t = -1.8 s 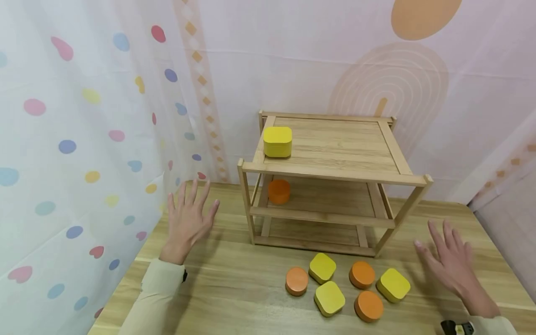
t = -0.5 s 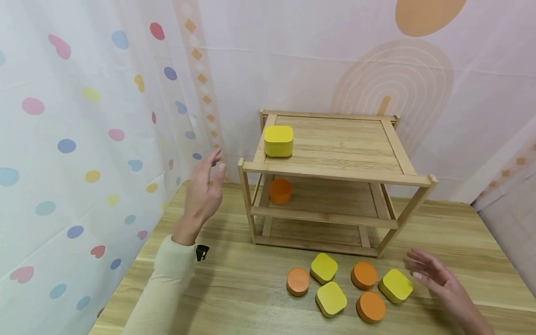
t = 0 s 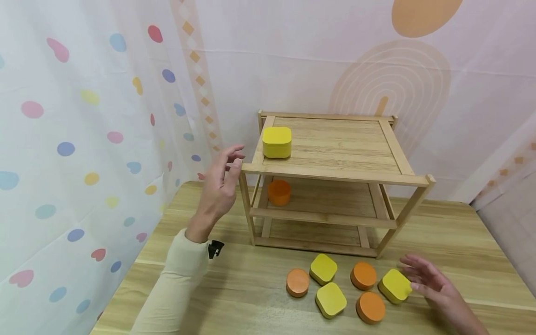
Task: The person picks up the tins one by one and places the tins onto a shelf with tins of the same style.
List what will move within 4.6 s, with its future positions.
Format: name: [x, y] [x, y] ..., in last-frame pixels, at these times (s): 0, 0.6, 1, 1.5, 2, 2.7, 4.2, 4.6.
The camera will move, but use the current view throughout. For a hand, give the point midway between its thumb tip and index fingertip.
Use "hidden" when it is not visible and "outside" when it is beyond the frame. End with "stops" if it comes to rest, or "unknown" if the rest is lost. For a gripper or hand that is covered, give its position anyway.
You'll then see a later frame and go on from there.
yellow square tin: [394, 286] [394, 286] [394, 286] [395, 286] [394, 286] [393, 285] [395, 270] [392, 264]
left hand: [231, 154] [245, 158] stops
right hand: [395, 267] [384, 275] [384, 275] [382, 280] [381, 279] [381, 282] [382, 264] [380, 259]

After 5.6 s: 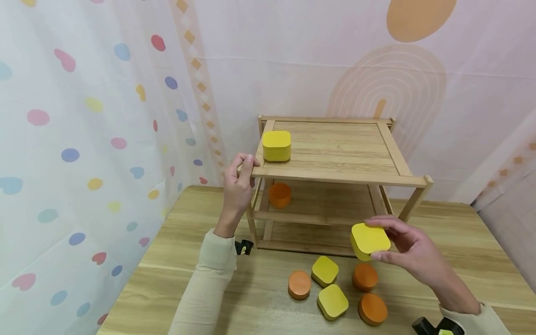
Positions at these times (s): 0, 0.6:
yellow square tin: [369, 242] [360, 227]
right hand: [358, 239] [347, 225]

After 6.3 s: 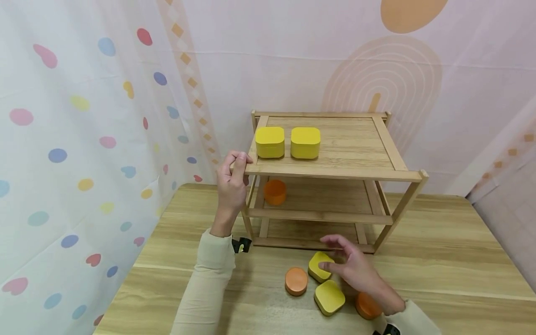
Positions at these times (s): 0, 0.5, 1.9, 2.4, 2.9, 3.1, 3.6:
yellow square tin: [321, 266] [321, 266] [320, 266] [319, 264] [318, 263] [319, 258] [323, 250]
right hand: [306, 251] [305, 256] [305, 264] [304, 262] [303, 259] [305, 254] [311, 246]

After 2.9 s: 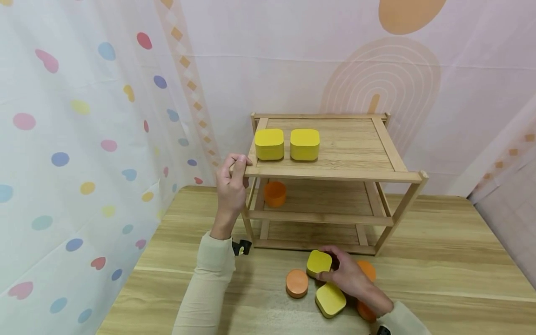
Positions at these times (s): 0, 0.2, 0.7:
yellow square tin: [318, 264] [319, 259] [324, 251]
right hand: [304, 260] [306, 256] [311, 248]

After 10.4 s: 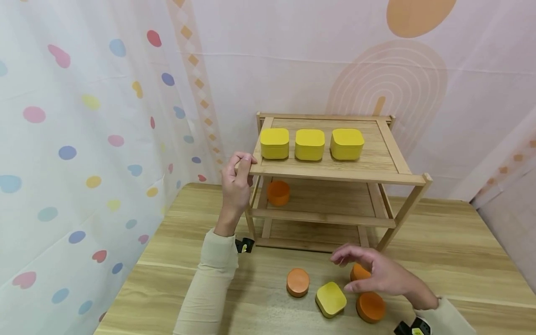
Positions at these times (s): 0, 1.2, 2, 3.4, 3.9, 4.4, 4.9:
yellow square tin: [331, 300] [331, 300] [331, 298] [329, 293] [330, 285] [334, 270] [340, 254]
right hand: [327, 272] [315, 292] [314, 298] [313, 289] [313, 282] [318, 265] [325, 247]

